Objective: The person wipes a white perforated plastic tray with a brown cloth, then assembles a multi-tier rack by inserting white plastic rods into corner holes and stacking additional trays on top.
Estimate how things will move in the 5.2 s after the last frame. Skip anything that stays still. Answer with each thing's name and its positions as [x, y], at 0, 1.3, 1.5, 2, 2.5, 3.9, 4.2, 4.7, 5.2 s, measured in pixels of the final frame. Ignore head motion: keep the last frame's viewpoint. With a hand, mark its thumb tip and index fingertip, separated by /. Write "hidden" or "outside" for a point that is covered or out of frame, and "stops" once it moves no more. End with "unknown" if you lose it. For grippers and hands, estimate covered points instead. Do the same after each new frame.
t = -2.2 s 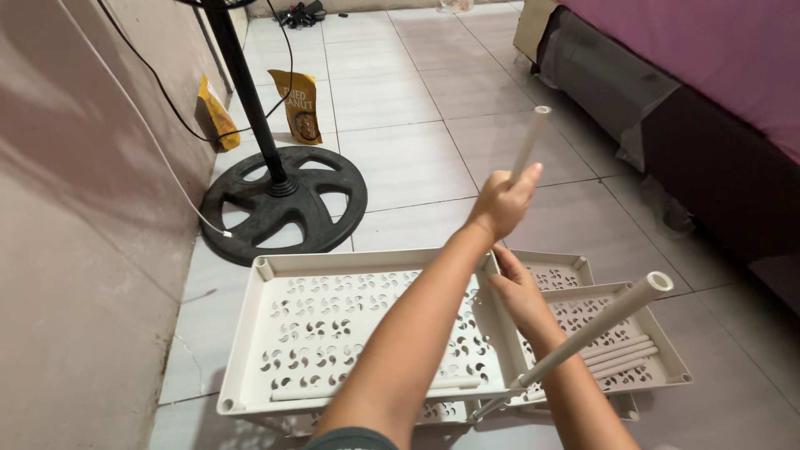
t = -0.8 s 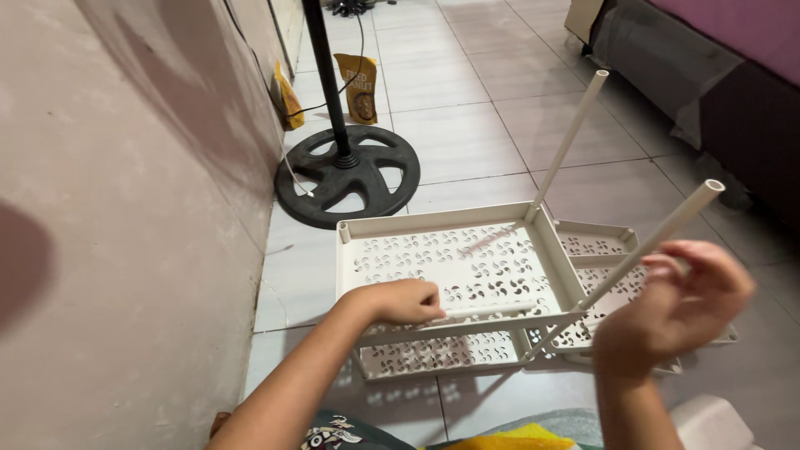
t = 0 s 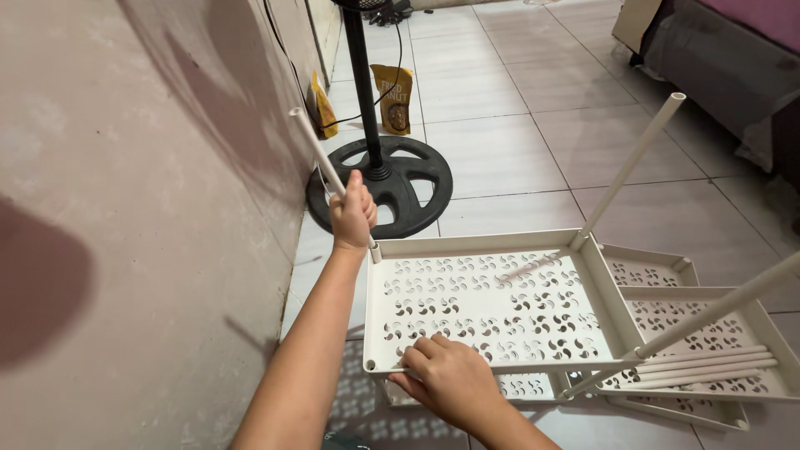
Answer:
white plastic rod: [335, 181] [375, 169] stops
white plastic rod: hidden [495, 346] [477, 325] [380, 281] [384, 297] [324, 305] [332, 310] [375, 428] [375, 428]
left hand: [353, 169]/[352, 208] [344, 284]/[363, 278] [348, 332]/[377, 317] [380, 342]/[392, 332] [359, 343]/[379, 319] [403, 346]/[386, 317] [404, 346]/[383, 315] [395, 350]/[385, 340] [368, 360]/[354, 325]
right hand: [393, 378]/[417, 371] [391, 349]/[425, 346] [395, 303]/[420, 321] [423, 182]/[420, 242] [428, 192]/[426, 253] [339, 217]/[372, 262] [351, 235]/[373, 282] [667, 357]/[661, 348] [690, 374]/[675, 386]

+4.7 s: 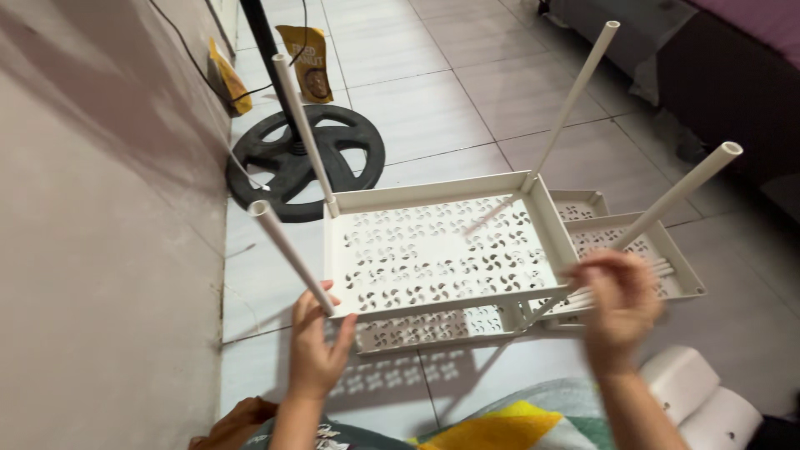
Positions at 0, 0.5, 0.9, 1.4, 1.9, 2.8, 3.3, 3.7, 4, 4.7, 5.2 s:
white plastic rod: [294, 259] [294, 259] [294, 259] [294, 259] [294, 259] [294, 259] [294, 259] [294, 259] [294, 259] [294, 259] [294, 292]
white perforated plastic tray: [619, 260] [606, 268] [694, 209] [638, 159] [483, 21] [487, 121] [481, 107] [464, 103] [486, 115] [522, 93] [508, 92]
bunch of white plastic rods: [612, 285] [612, 285] [732, 224] [634, 136] [525, 38] [537, 148] [528, 138] [503, 127] [526, 137] [589, 124] [546, 119]
left hand: [352, 314]/[342, 307] [326, 328]/[307, 297] [221, 304]/[195, 266] outside/[485, 18] [246, 8]/[302, 24] [220, 113]/[274, 111] [222, 97]/[275, 94] [235, 96]/[280, 102] [232, 96]/[281, 101] [180, 118]/[281, 126] [212, 207]/[279, 220]
right hand: [591, 277]/[587, 270] [609, 295]/[599, 307] [724, 240]/[697, 250] unknown

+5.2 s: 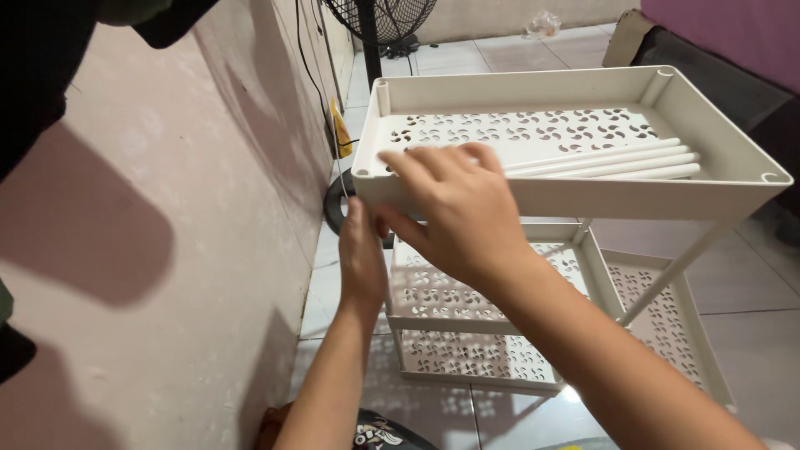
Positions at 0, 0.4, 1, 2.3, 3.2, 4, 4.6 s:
white plastic rod: [386, 269] [379, 272] [401, 277] stops
white perforated plastic tray: [544, 140] [531, 144] [549, 144] [534, 169] [535, 176] [527, 167] [530, 165]
bunch of white plastic rods: [581, 164] [577, 167] [589, 168] [569, 186] [575, 204] [554, 185] [539, 164]
left hand: [350, 201]/[385, 217] [351, 205]/[386, 222] [353, 172]/[376, 157] [396, 104]/[399, 120] [397, 108]/[413, 119] [392, 98]/[409, 118] [765, 189]/[708, 201]
right hand: [398, 206]/[404, 173] [372, 199]/[391, 194] [380, 209]/[414, 205] [700, 93]/[665, 113] [673, 135]/[675, 117] [669, 114]/[639, 114] [745, 239]/[693, 248]

